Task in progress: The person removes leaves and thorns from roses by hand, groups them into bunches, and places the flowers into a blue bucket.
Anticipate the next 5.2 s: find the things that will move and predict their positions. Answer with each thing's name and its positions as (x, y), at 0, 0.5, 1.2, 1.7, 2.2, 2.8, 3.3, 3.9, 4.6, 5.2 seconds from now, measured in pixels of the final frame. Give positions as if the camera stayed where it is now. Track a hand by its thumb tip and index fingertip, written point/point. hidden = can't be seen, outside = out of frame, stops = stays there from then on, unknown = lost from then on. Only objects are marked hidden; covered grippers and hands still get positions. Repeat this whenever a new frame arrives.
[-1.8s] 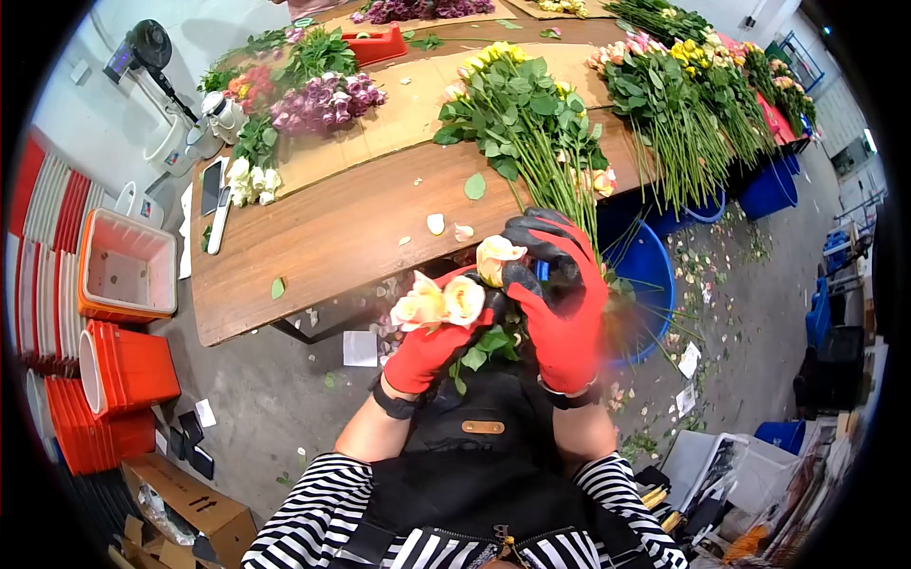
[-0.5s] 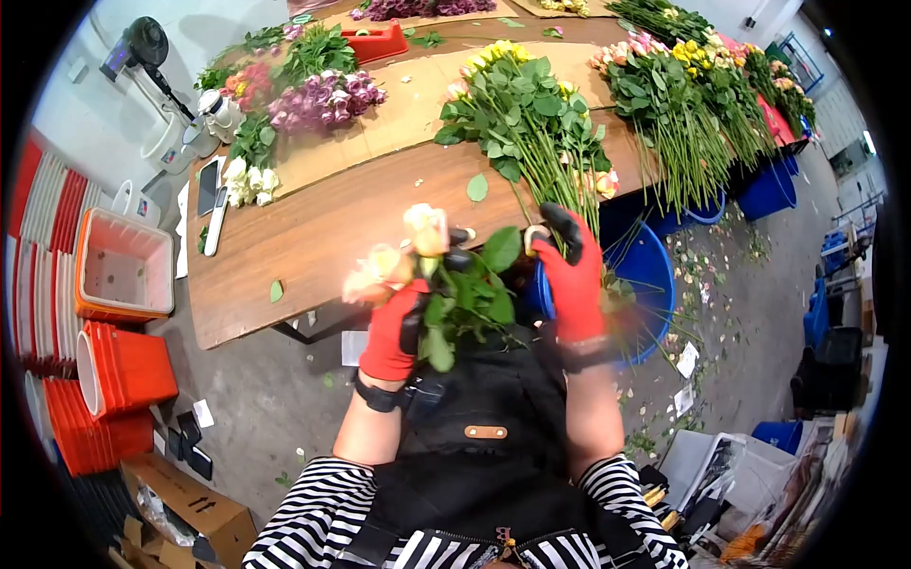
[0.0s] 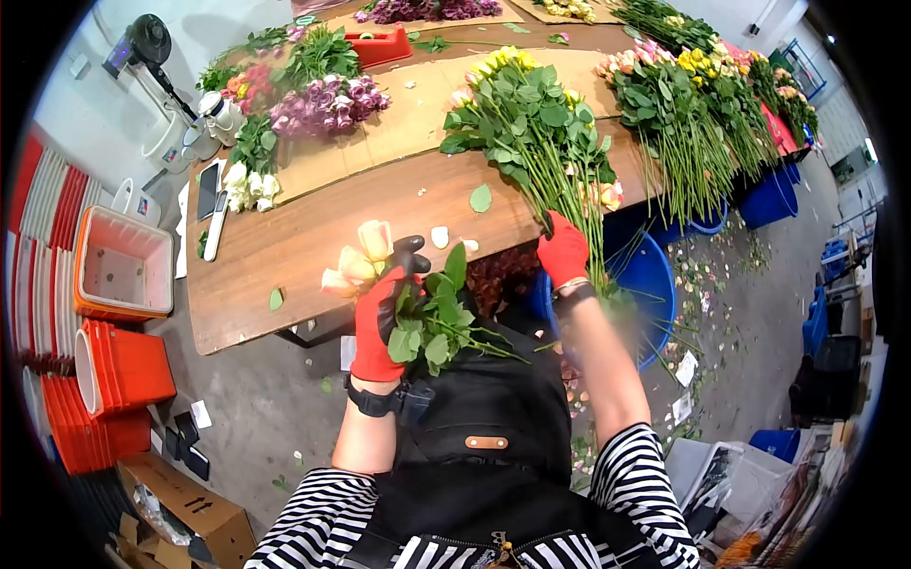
bunch of peach roses: (424, 306) (416, 305) (395, 298) (399, 281) (423, 286) (473, 325) (477, 328) (475, 326) (475, 327) (481, 316)
long-stemmed peach rose: (498, 159) (467, 201) (470, 198) (434, 264) hidden hidden hidden hidden hidden hidden
left hand: (396, 269)/(412, 251) (371, 258)/(396, 240) (355, 249)/(361, 229) (391, 258)/(377, 225) (433, 304)/(424, 275) (472, 340)/(459, 294) (485, 346)/(480, 304) (468, 331)/(464, 301) (477, 336)/(465, 287) (488, 334)/(491, 316)
right hand: (547, 232)/(548, 214) (532, 313)/(527, 299) (531, 322)/(521, 311) (546, 370)/(534, 356) (541, 343)/(543, 323) (540, 321)/(551, 287) (529, 313)/(541, 276) (583, 280)/(577, 258) (525, 316)/(547, 284) (555, 314)/(544, 298)

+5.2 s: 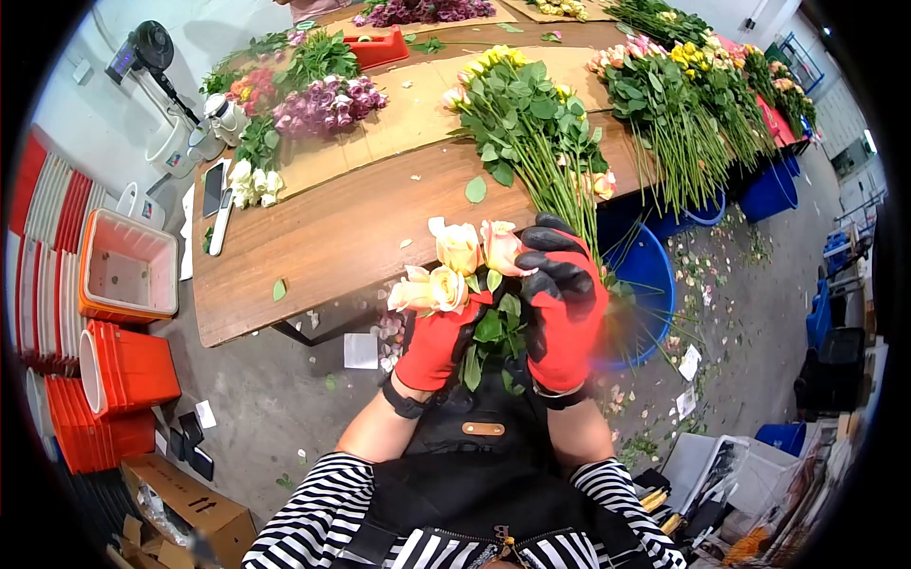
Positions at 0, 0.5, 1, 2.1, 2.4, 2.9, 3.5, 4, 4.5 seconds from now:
bunch of peach roses: (473, 292) (470, 292) (468, 291) (464, 293) (461, 295) (467, 294) (475, 304) (412, 279) (426, 277)
left hand: (480, 310)/(483, 292) (480, 317)/(468, 278) (477, 322)/(483, 297) (475, 312)/(467, 282) (479, 319)/(479, 295) (474, 315)/(469, 277) (475, 315)/(460, 278) (389, 271)/(389, 253) (393, 246)/(405, 230)
right hand: (536, 276)/(526, 262) (522, 278)/(531, 239) (518, 286)/(528, 260) (510, 282)/(532, 243) (502, 285)/(522, 265) (533, 276)/(537, 234) (538, 257)/(520, 244) (517, 222)/(528, 192) (529, 214)/(532, 204)

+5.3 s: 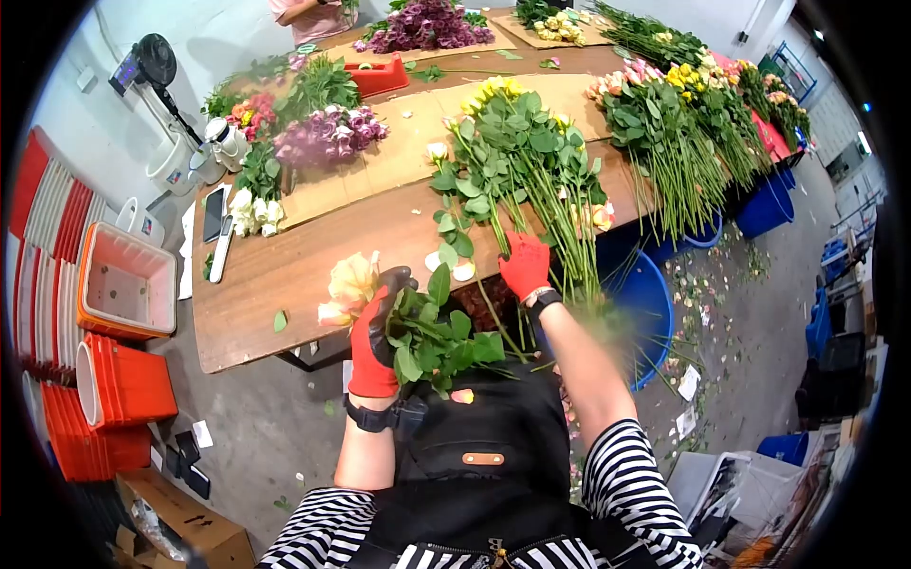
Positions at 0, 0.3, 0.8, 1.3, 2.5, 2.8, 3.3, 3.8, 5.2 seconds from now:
bunch of peach roses: (423, 324) (423, 326) (414, 323) (388, 292) (472, 338) (469, 340) (462, 344) (462, 342) (397, 312)
long-stemmed pink-peach rose: hidden (479, 209) (487, 211) (423, 274) hidden hidden hidden hidden hidden
left hand: (383, 288)/(401, 273) (392, 296)/(402, 278) (374, 293)/(384, 270) (349, 268)/(361, 248) (474, 360)/(484, 336) (473, 374)/(482, 352) (472, 359)/(490, 338) (480, 374)/(489, 353) (320, 270)/(331, 254)
right hand: (499, 257)/(509, 233) (511, 277)/(517, 252) (513, 273)/(515, 264) (501, 380)/(498, 354) (528, 337)/(541, 304) (564, 309)/(561, 282) (509, 332)/(526, 308) (539, 328)/(547, 294) (531, 405)/(522, 367)

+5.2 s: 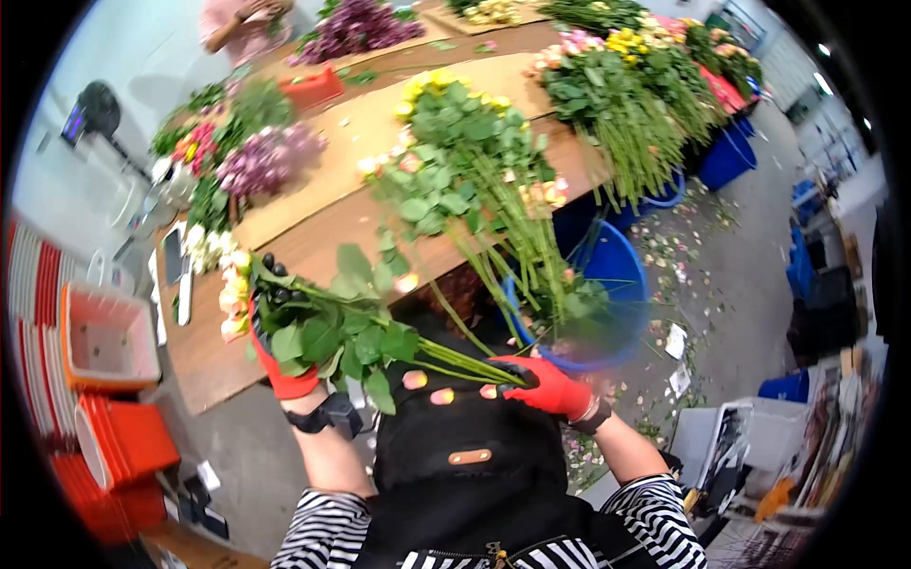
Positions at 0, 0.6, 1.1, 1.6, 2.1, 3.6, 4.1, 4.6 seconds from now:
bunch of peach roses: (349, 327) (604, 82) (575, 93) (575, 93) hidden hidden hidden hidden
small bunch of peach roses: hidden hidden hidden hidden (428, 187) (452, 329) (440, 323) (441, 327)
left hand: (270, 297)/(279, 280) (330, 269)/(358, 251) (385, 304)/(389, 286) (374, 323)/(383, 305) (361, 316)/(360, 291) (442, 358)/(434, 324) (430, 345)/(426, 312) (437, 350)/(433, 321)
right hand: (504, 398)/(489, 360) (650, 156)/(664, 140) (496, 242)/(500, 213) (469, 245)/(476, 222) (478, 244)/(479, 219) (464, 347)/(477, 309) (503, 309)/(499, 270) (454, 328)/(456, 289)

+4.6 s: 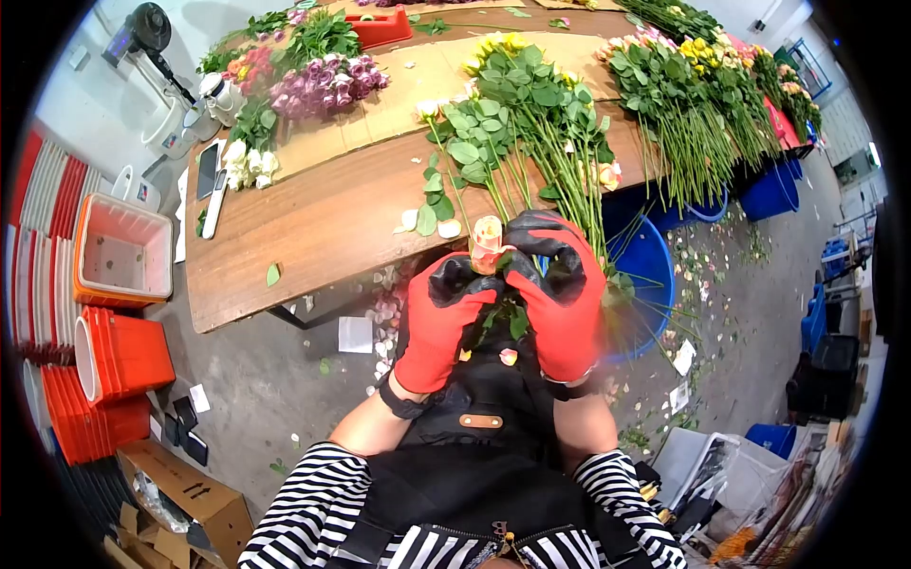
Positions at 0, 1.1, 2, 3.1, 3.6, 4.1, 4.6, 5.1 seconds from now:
long-stemmed pale peach rose: (443, 185) (443, 185) (443, 185) (452, 162) (437, 236) (450, 246) hidden hidden
small bunch of peach roses: (492, 273) (481, 283) (483, 280) (397, 267) (401, 264) (422, 265) (472, 283) (474, 280)
left hand: (483, 296)/(485, 265) (480, 283)/(457, 268) (483, 288)/(462, 261) (345, 226)/(370, 202) (399, 245)/(386, 209) (408, 245)/(416, 219) (470, 294)/(463, 262) (492, 297)/(478, 260)
right hand: (510, 273)/(522, 233) (487, 269)/(511, 237) (500, 265)/(511, 240) (501, 267)/(501, 246) (541, 342)/(541, 319) (543, 329)/(553, 298) (506, 276)/(529, 244) (507, 277)/(534, 240)

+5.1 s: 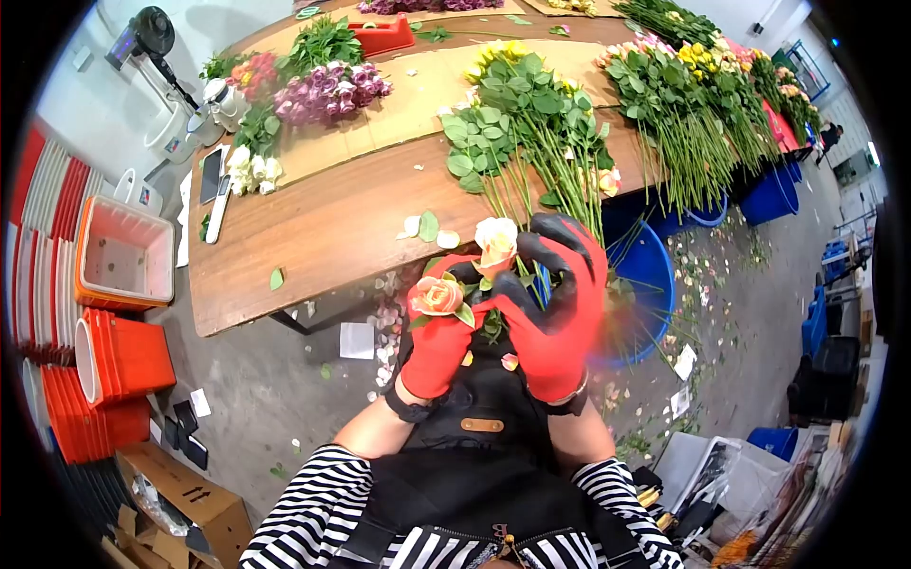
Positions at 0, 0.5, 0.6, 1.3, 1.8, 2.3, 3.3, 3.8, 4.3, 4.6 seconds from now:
small bunch of peach roses: (477, 284) (476, 280) (479, 284) (445, 285) (431, 279) (444, 285) (405, 285) (415, 261) (413, 247) (431, 255)
long-stemmed cream-pink rose: hidden hidden hidden hidden (470, 156) (470, 156) (470, 156) (454, 156) (410, 246) hidden
left hand: (494, 301)/(480, 264) (465, 296)/(467, 272) (469, 294)/(471, 266) (426, 277)/(436, 256) (397, 253)/(425, 256) (422, 271)/(443, 259) (370, 258)/(387, 242) (381, 224)/(392, 198) (392, 233)/(395, 208) (412, 274)/(411, 251)
right hand: (509, 280)/(535, 244) (574, 266)/(568, 233) (555, 269)/(553, 221) (517, 251)/(513, 234) (513, 237)/(518, 218) (467, 256)/(476, 217) (491, 242)/(497, 207) (509, 239)/(515, 223) (516, 322)/(515, 305) (523, 304)/(535, 264)

